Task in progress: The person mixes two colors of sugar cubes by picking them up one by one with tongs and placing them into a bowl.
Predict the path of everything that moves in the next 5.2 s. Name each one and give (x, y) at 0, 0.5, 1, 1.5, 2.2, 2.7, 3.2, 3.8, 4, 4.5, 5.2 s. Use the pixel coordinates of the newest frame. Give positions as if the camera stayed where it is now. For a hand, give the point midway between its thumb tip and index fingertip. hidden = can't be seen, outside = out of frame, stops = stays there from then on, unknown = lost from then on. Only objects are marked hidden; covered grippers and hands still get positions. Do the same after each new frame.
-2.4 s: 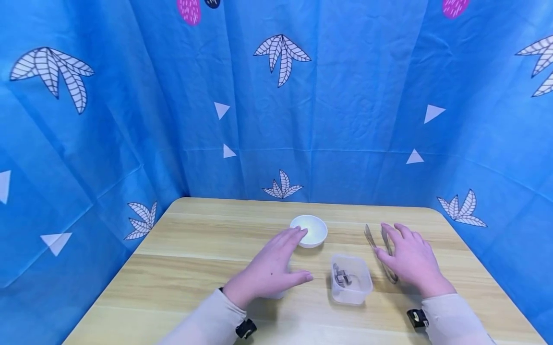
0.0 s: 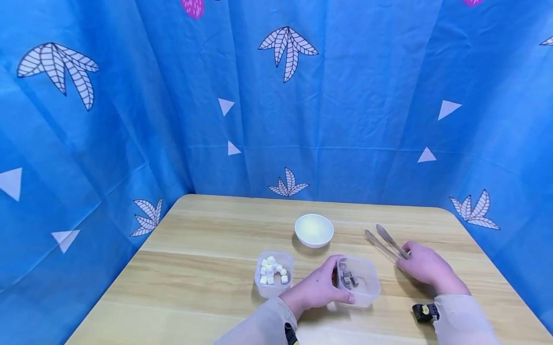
metal tongs: (391, 247) (391, 235) (390, 235) (383, 250) (374, 269) (371, 273) (371, 271) (371, 251) (367, 240) (359, 239) (356, 242)
brown sugar cube: hidden hidden hidden hidden hidden hidden hidden (338, 249) (337, 235) (332, 232) (330, 235)
right hand: (397, 257) (398, 244) (395, 239) (390, 253) (382, 269) (377, 273) (377, 271) (379, 253) (374, 244) (364, 243) (362, 247)

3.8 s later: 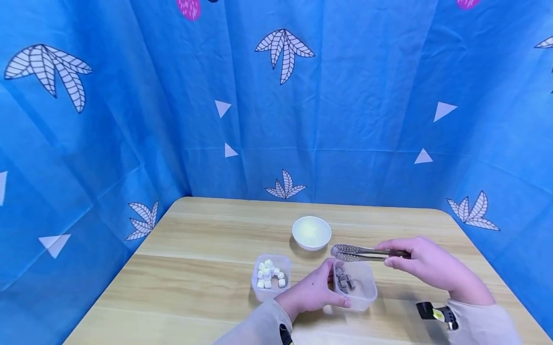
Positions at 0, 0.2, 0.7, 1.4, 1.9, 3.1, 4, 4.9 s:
metal tongs: (369, 254) (365, 243) (357, 242) (354, 245) (354, 246) (374, 259) (368, 272) (367, 271)
brown sugar cube: (336, 252) (334, 238) (329, 235) (328, 238) (311, 240) stops
right hand: (377, 256) (372, 247) (362, 246) (359, 249) (359, 250) (382, 259) (375, 275) (373, 273)

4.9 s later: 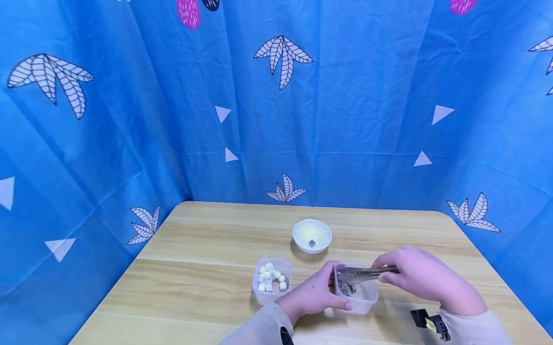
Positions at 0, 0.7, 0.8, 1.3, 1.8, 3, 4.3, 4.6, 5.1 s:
metal tongs: (366, 274) (374, 263) (374, 259) (363, 244) (356, 245) (361, 248) (374, 269) (371, 272) (369, 278)
brown sugar cube: hidden (342, 261) (342, 257) (333, 238) (330, 239) (306, 239) stops
right hand: (372, 276) (380, 265) (380, 262) (370, 248) (362, 250) (365, 250) (382, 269) (378, 272) (376, 278)

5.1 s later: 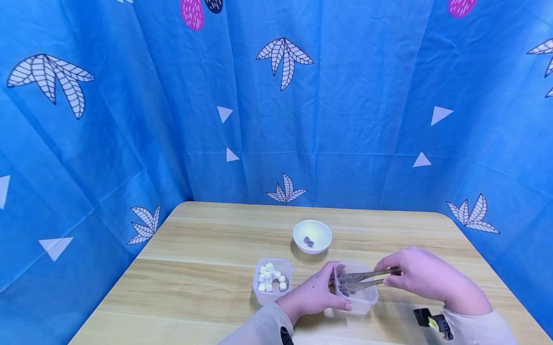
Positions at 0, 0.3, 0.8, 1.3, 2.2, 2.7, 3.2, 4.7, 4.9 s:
metal tongs: (369, 279) (368, 280) (369, 281) (377, 270) (356, 242) (354, 242) (352, 241) (379, 258) (379, 265)
brown sugar cube: hidden hidden (344, 287) (346, 272) (330, 236) (330, 234) (330, 234) (314, 244) (314, 244)
right hand: (376, 279) (375, 281) (376, 282) (384, 272) (363, 247) (359, 246) (357, 246) (385, 259) (386, 265)

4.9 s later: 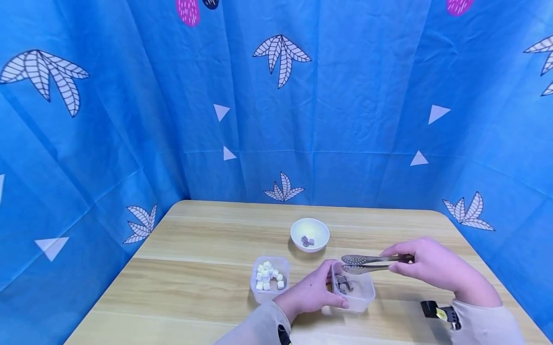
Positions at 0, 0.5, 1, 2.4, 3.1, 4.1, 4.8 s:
metal tongs: (375, 263) (371, 268) (365, 272) (368, 272) (361, 272) (362, 244) (352, 240)
right hand: (382, 263) (377, 269) (372, 272) (374, 273) (369, 275) (369, 247) (357, 245)

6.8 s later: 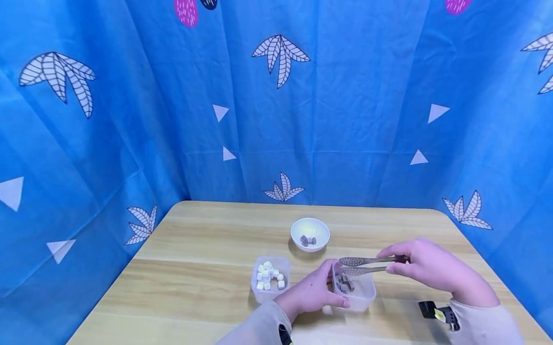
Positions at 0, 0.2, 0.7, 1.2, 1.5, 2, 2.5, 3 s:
metal tongs: (372, 265) (369, 267) (366, 274) (365, 271) (365, 272) (363, 273) (366, 272) (364, 278)
right hand: (379, 266) (377, 268) (370, 275) (370, 272) (370, 272) (368, 275) (372, 275) (371, 280)

